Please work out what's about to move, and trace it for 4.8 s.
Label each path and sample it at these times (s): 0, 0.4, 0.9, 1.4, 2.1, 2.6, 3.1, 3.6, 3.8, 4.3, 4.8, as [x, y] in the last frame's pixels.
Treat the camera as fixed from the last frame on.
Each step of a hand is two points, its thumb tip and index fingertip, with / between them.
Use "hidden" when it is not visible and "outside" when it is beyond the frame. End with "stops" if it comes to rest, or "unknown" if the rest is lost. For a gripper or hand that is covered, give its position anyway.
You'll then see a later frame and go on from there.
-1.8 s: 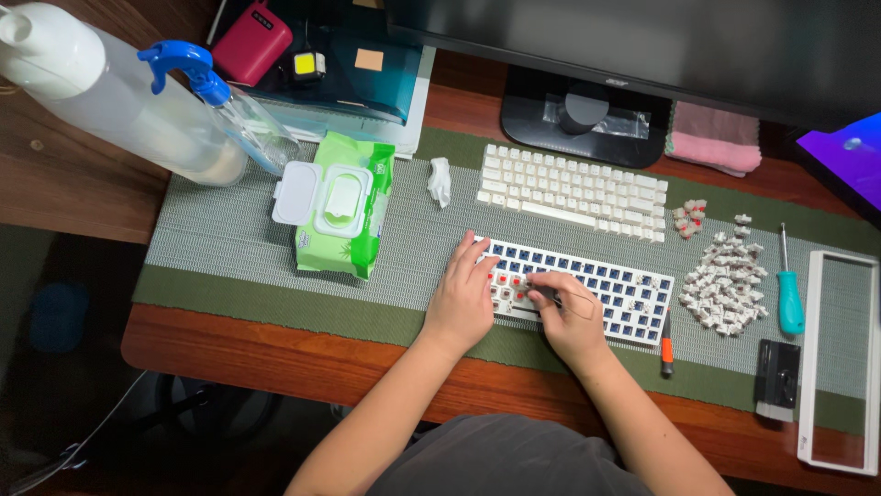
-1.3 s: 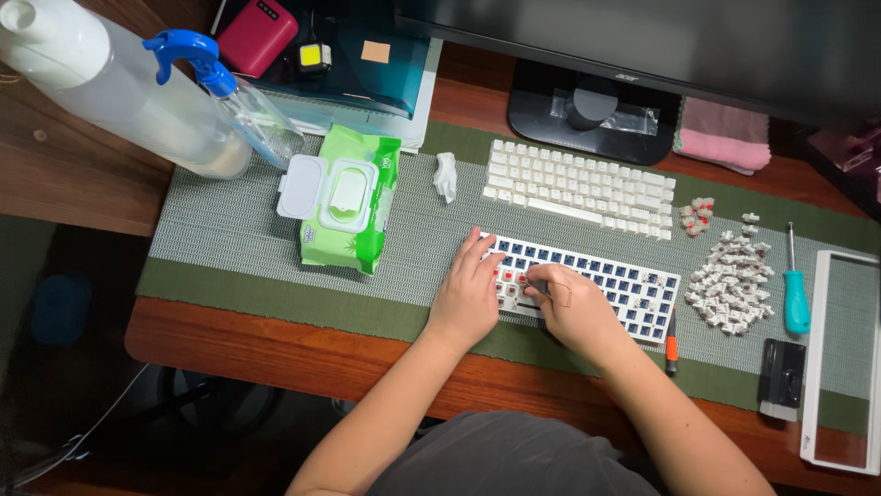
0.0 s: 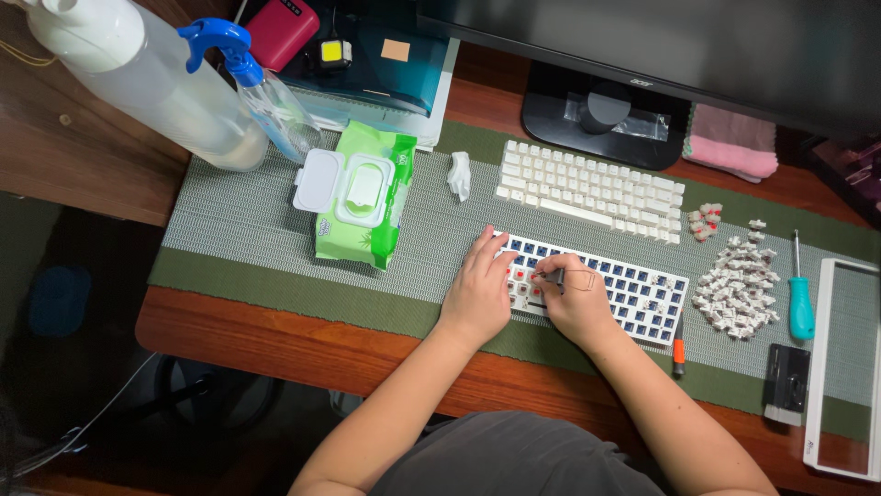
dark switch puller with wire loops: [556, 277] [558, 281] [552, 280] [570, 293] [606, 282] [593, 300] [580, 296] [564, 288] [560, 288] [612, 278] [679, 316]
small white keyboard switch: hidden hidden hidden hidden [549, 280] [549, 280] [549, 280] [549, 280] [552, 283] [562, 291] [644, 313]
left hand: [505, 275]/[512, 253] [505, 276]/[513, 254] [504, 276]/[514, 253] [503, 275]/[512, 253] [502, 274]/[513, 255] [502, 275]/[512, 254] [503, 275]/[513, 253] [502, 274]/[513, 253] [503, 274]/[512, 252] [511, 279]/[518, 253] [646, 327]/[656, 311]
right hand: [537, 279]/[547, 267] [538, 278]/[551, 269] [537, 281]/[543, 270] [554, 290]/[557, 279] [590, 284]/[591, 276] [565, 297]/[573, 283] [555, 295]/[566, 285] [550, 289]/[556, 276] [553, 285]/[555, 274] [581, 292]/[604, 272] [666, 320]/[673, 308]

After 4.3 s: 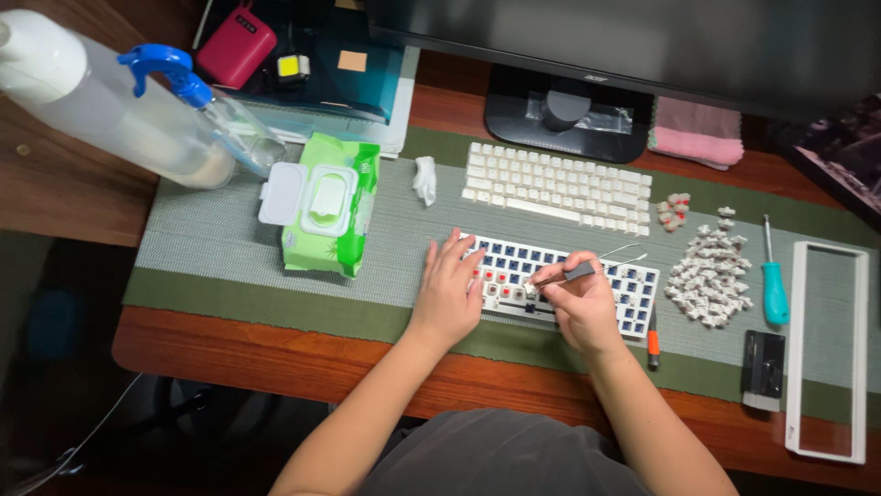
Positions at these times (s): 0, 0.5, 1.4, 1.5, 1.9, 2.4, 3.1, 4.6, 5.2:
dark switch puller with wire loops: [577, 271] [643, 305] [713, 332] [720, 330] [750, 340] [750, 343] [576, 300] [547, 285] [566, 291]
small white keyboard switch: [529, 288] [605, 304] [672, 324] [686, 318] hidden hidden hidden hidden hidden
left hand: [477, 280]/[481, 253] [606, 318]/[613, 302] [669, 327]/[683, 315] [674, 323]/[682, 306] [719, 268]/[738, 269] [700, 274]/[719, 269] [511, 301]/[498, 259] stops
right hand: [547, 288]/[569, 267] [630, 310]/[637, 298] [713, 331]/[706, 324] [721, 330]/[715, 323] [750, 336]/[742, 331] [734, 338]/[737, 333] [562, 304]/[567, 290] [534, 287]/[541, 273] [544, 291]/[560, 281]

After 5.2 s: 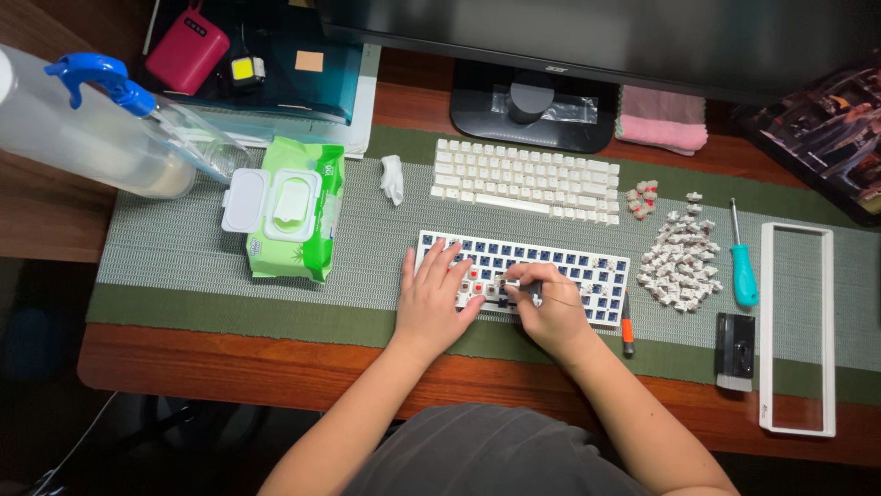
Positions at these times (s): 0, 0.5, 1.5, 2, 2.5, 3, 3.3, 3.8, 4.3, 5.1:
dark switch puller with wire loops: [533, 288] [618, 326] [672, 331] [706, 344] [708, 348] [686, 331] [636, 315] [534, 298] [515, 300] [506, 299]
small white keyboard switch: [511, 285] [571, 309] [621, 316] [631, 267] [642, 238] [646, 248] hidden hidden hidden hidden
left hand: [479, 298]/[468, 262] [550, 312]/[559, 303] [612, 324]/[618, 312] [625, 279]/[629, 268] [621, 244]/[630, 240] [625, 242]/[643, 231] [534, 262]/[549, 254] [473, 304]/[467, 269] stops
right hand: [511, 289]/[525, 278] [583, 323]/[611, 316] [636, 323]/[657, 322] [674, 327]/[693, 328] [678, 336]/[693, 333] [662, 325]/[673, 312] [627, 315]/[617, 299] [520, 304]/[520, 290] [503, 301]/[504, 285] [495, 295]/[503, 287]

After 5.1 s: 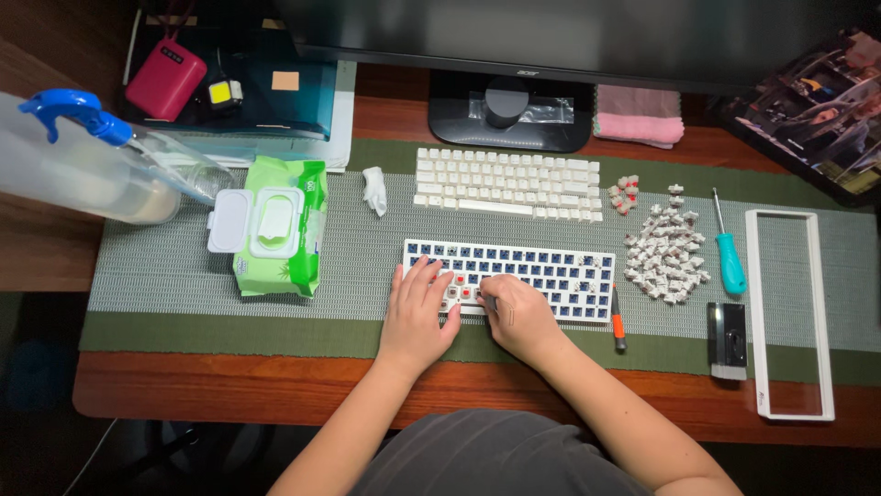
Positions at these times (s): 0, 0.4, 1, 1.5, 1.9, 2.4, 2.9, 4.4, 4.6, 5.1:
dark switch puller with wire loops: [490, 302] [504, 306] [596, 320] [668, 334] [699, 325] [695, 327] [654, 309] [486, 295] stops
small white keyboard switch: [480, 295] [488, 298] [550, 307] [618, 315] [645, 236] [626, 243] [628, 248] hidden hidden hidden
left hand: [455, 307]/[449, 275] [458, 305]/[452, 273] [540, 316]/[545, 302] [607, 318]/[613, 311] [617, 243]/[628, 235] [614, 254]/[606, 246] [594, 258]/[597, 251] [419, 291]/[430, 259] stops
right hand: [480, 298]/[486, 290] [488, 307]/[497, 300] [570, 317]/[580, 313] [640, 329]/[658, 328] [679, 314]/[688, 312] [674, 318]/[684, 315] [633, 313]/[645, 299] [470, 299]/[474, 284] stops

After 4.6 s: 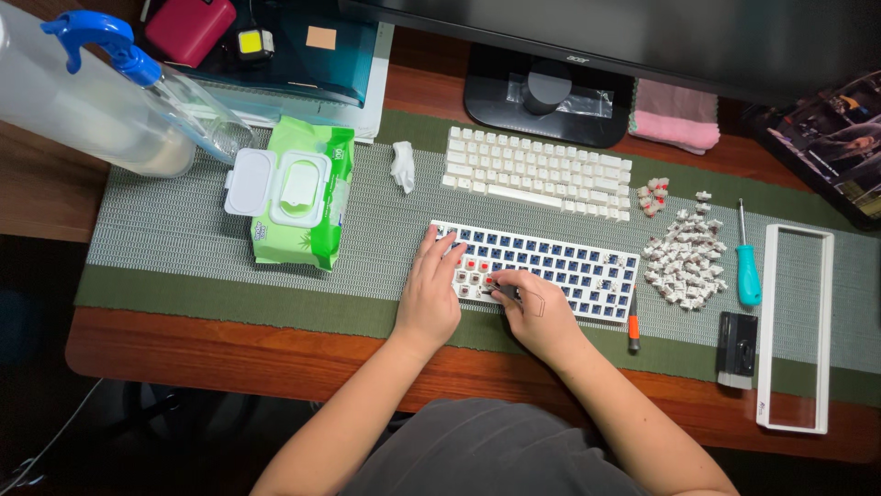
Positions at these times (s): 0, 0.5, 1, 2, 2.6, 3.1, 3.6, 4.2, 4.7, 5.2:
dark switch puller with wire loops: [509, 291] [513, 292] [509, 290] [515, 290] [508, 291] [504, 287] [534, 266] [596, 282] [646, 291] [660, 295]
keyboard switch with red stem: [489, 281] [489, 281] [489, 281] [489, 281] [489, 281] [490, 281] [497, 278] [563, 289] [614, 292] [617, 291]
left hand: [443, 276]/[459, 246] [444, 277]/[459, 247] [445, 278]/[460, 248] [447, 283]/[459, 248] [449, 280]/[462, 249] [452, 278]/[464, 247] [451, 277]/[466, 246] [560, 298]/[565, 284] [596, 300]/[604, 291] [599, 292]/[604, 283]
right hand: [495, 293]/[499, 279] [494, 289]/[504, 279] [492, 288]/[501, 278] [495, 285]/[507, 276] [492, 288]/[497, 278] [496, 282]/[498, 274] [508, 277]/[522, 263] [596, 277]/[584, 275] [640, 288]/[635, 283] [647, 289]/[643, 283]

